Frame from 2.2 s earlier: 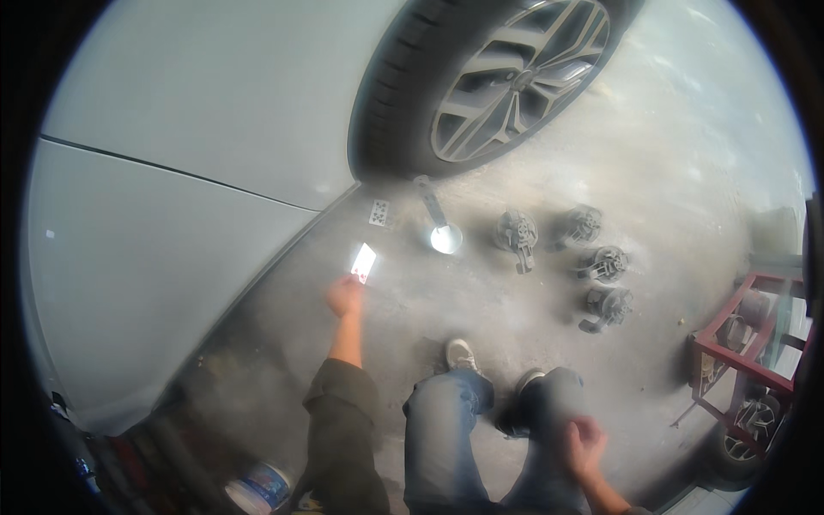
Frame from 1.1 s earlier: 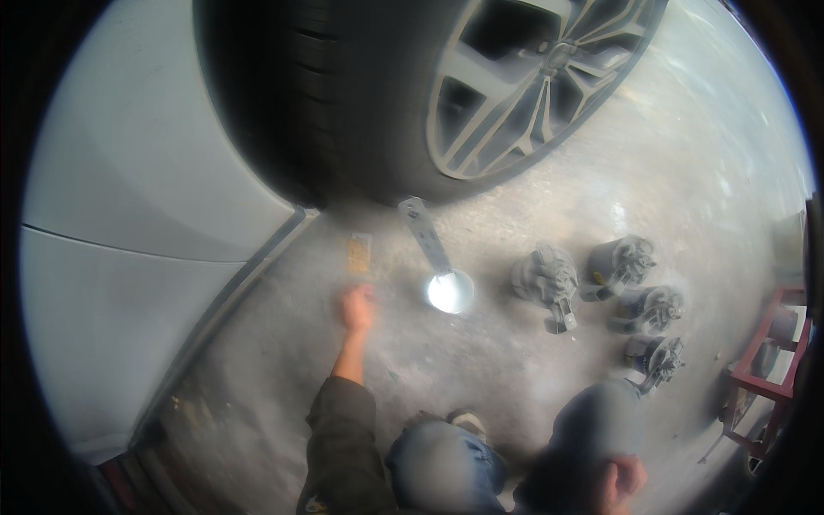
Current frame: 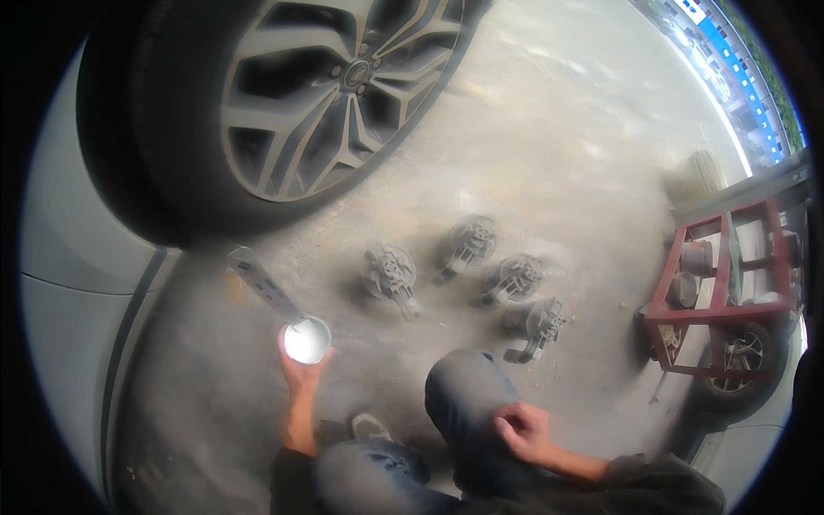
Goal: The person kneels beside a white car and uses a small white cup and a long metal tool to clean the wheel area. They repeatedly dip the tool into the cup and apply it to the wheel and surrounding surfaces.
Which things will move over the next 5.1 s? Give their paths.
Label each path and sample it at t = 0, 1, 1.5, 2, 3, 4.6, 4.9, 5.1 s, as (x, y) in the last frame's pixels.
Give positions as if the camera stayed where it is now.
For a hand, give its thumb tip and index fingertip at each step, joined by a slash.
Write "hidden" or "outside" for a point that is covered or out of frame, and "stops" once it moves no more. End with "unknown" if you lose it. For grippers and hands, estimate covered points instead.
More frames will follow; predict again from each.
white mixing cup: (305, 341) (184, 450) (297, 459) (269, 448) (316, 487) (325, 472) stops
long metal stirring stick: (268, 287) (53, 370) (359, 278) (256, 272) (300, 131) (314, 146) (303, 151) (306, 152)
paint can with pouring lid: (539, 327) (539, 336) (520, 326) (520, 362) hidden hidden hidden hidden
left hand: (328, 350)/(289, 325) (227, 497)/(146, 399) (357, 485)/(268, 382) (328, 473)/(232, 398) (394, 510)/(253, 437) (395, 496)/(261, 419) (391, 499)/(257, 423) (396, 497)/(265, 420)
right hand: (496, 420)/(499, 417) (542, 340)/(541, 347) (539, 325)/(545, 328) (533, 347)/(552, 350) unknown

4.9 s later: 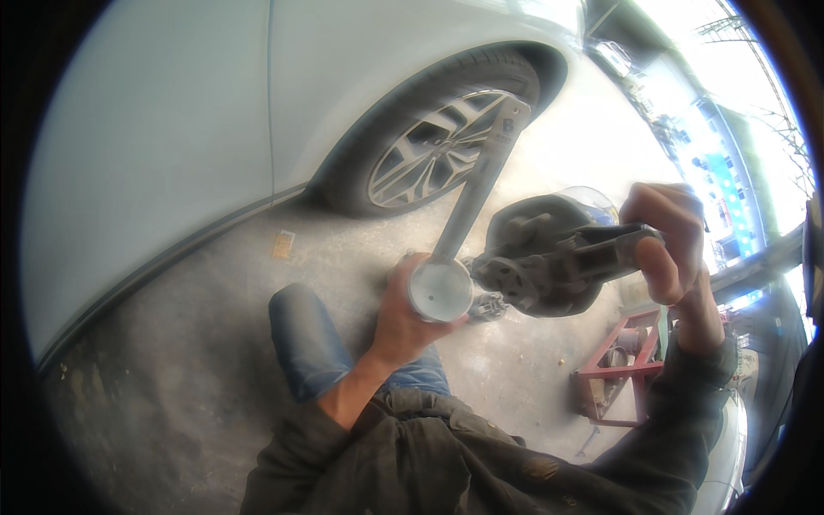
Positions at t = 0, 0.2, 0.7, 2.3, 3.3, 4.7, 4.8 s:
white mixing cup: (440, 290) (440, 290) (444, 292) (461, 289) (372, 317) (390, 298) (387, 306)
long metal stirring stick: (480, 184) (479, 185) (483, 191) (498, 195) (362, 218) (430, 192) (428, 198)
paint can with pouring lid: (547, 256) (546, 255) (553, 260) (556, 259) (508, 351) (520, 349) (520, 349)
left hand: (460, 317)/(426, 257) (461, 319)/(428, 258) (461, 319)/(432, 262) (475, 316)/(451, 257) (399, 343)/(355, 289) (407, 328)/(389, 293) (404, 329)/(381, 292)
right hand: (644, 246)/(640, 234) (629, 272)/(641, 233) (631, 282)/(642, 242) (614, 283)/(636, 245) (520, 353)/(508, 358) (415, 327)/(407, 299) (443, 300)/(434, 269)

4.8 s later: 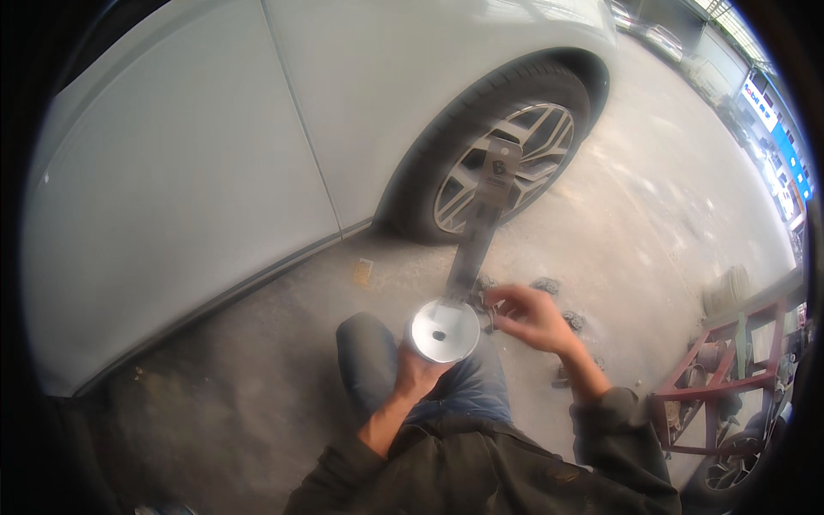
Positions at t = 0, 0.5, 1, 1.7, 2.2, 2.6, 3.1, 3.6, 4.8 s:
white mixing cup: (444, 331) (453, 342) (454, 338) (452, 335) (456, 329) (453, 336) (459, 340) stops
long metal stirring stick: (480, 225) (543, 220) (563, 251) (610, 301) (602, 278) (543, 282) (545, 292) (532, 303) (560, 304)
left hand: (459, 353)/(439, 318) (464, 356)/(441, 321) (471, 358)/(445, 317) (468, 358)/(447, 316) (465, 356)/(442, 314) (468, 358)/(443, 317) (472, 358)/(448, 322) (472, 360)/(449, 324) (479, 363)/(453, 324)
right hand: (495, 326)/(487, 295) (490, 288)/(499, 283) (494, 313)/(493, 303) (581, 322)/(596, 296) (545, 308)/(548, 286) (472, 331)/(473, 323) (481, 328)/(481, 319) (479, 336)/(482, 328) (502, 334)/(496, 326)

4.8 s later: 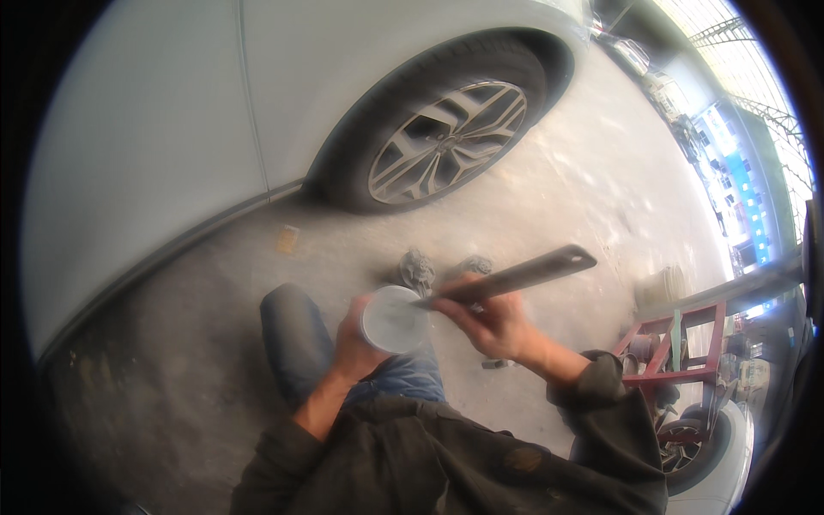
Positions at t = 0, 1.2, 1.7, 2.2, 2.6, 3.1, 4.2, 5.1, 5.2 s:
white mixing cup: (395, 319) (408, 323) (391, 316) (391, 317) (410, 339) (383, 314) (408, 301) (429, 349) (428, 360)
long metal stirring stick: (506, 281) (500, 309) (478, 317) (466, 296) (468, 218) (480, 230) (517, 260) (533, 268) (488, 235)
left hand: (412, 340)/(384, 298) (412, 339)/(393, 300) (403, 333)/(374, 297) (400, 336)/(374, 296) (406, 361)/(412, 314) (408, 341)/(399, 299) (410, 318)/(380, 281) (420, 374)/(434, 322) (403, 397)/(432, 350)
right hand: (441, 309)/(435, 301) (425, 328)/(413, 309) (416, 328)/(411, 311) (406, 317)/(401, 303) (452, 253)/(420, 316) (514, 229)/(424, 299) (575, 261)/(474, 290) (596, 238)/(478, 335) (557, 198)/(466, 312)

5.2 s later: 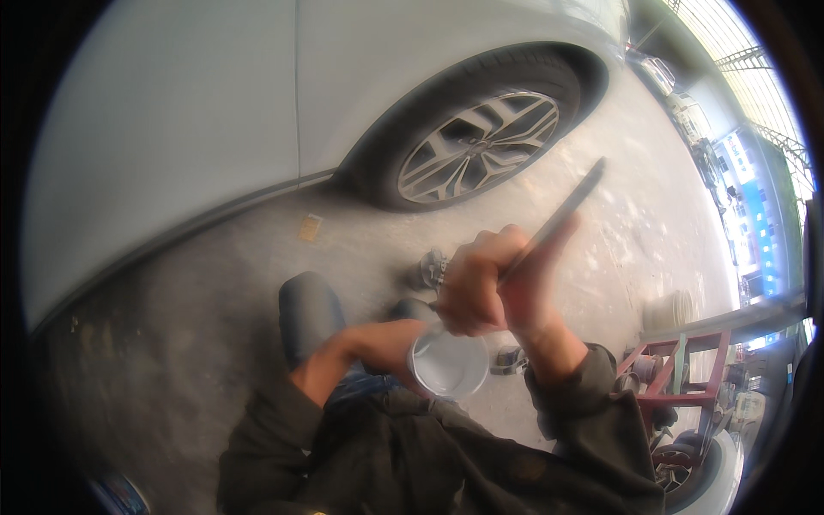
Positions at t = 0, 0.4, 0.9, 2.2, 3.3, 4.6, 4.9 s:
white mixing cup: (448, 360) (446, 317) (444, 314) (418, 343) (412, 308) (439, 329) (432, 386)
long metal stirring stick: (534, 245) (575, 265) (567, 276) (494, 226) (538, 283) (543, 272) (516, 263)
left hand: (421, 395)/(453, 351) (447, 337)/(436, 291) (444, 330)/(420, 287) (408, 375)/(426, 335) (431, 328)/(412, 284) (449, 341)/(436, 297) (401, 404)/(433, 376)
right hand: (599, 216)/(506, 316) (630, 282)/(532, 289) (624, 294)/(529, 298) (513, 203)/(462, 295) (552, 295)/(478, 309) (569, 273)/(492, 302) (562, 270)/(483, 347)

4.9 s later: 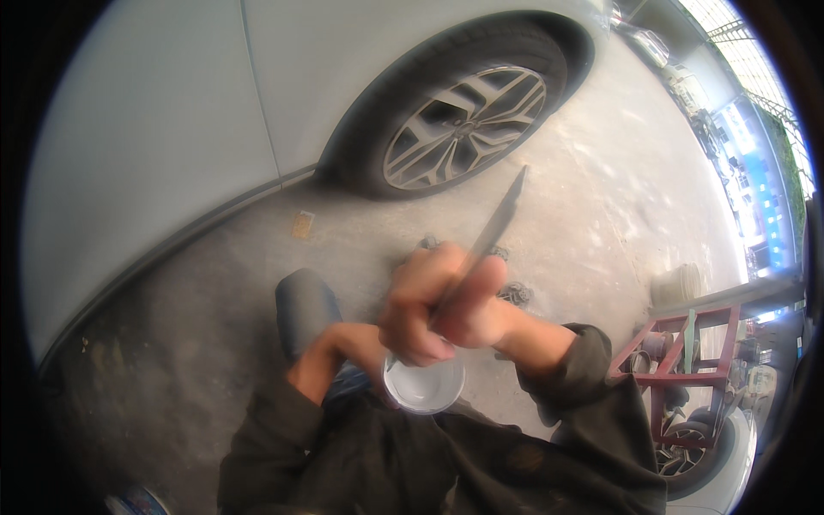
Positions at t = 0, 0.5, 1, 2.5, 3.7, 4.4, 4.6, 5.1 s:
white mixing cup: (424, 379) (422, 309) (406, 298) (421, 289) (323, 192) (265, 47) stops
long metal stirring stick: (479, 251) (546, 253) (539, 253) (526, 269) (371, 55) outside outside outside
left hand: (392, 399)/(426, 369) (431, 319)/(402, 281) (421, 311)/(383, 274) (434, 306)/(414, 269) (346, 233)/(326, 184) (298, 77)/(274, 46) (299, 75)/(269, 42) (301, 76)/(266, 43)
right hand: (525, 258)/(455, 344) (557, 258)/(487, 272) (575, 262)/(485, 279) (555, 302)/(459, 306) (337, 113)/(343, 113) outside outside outside

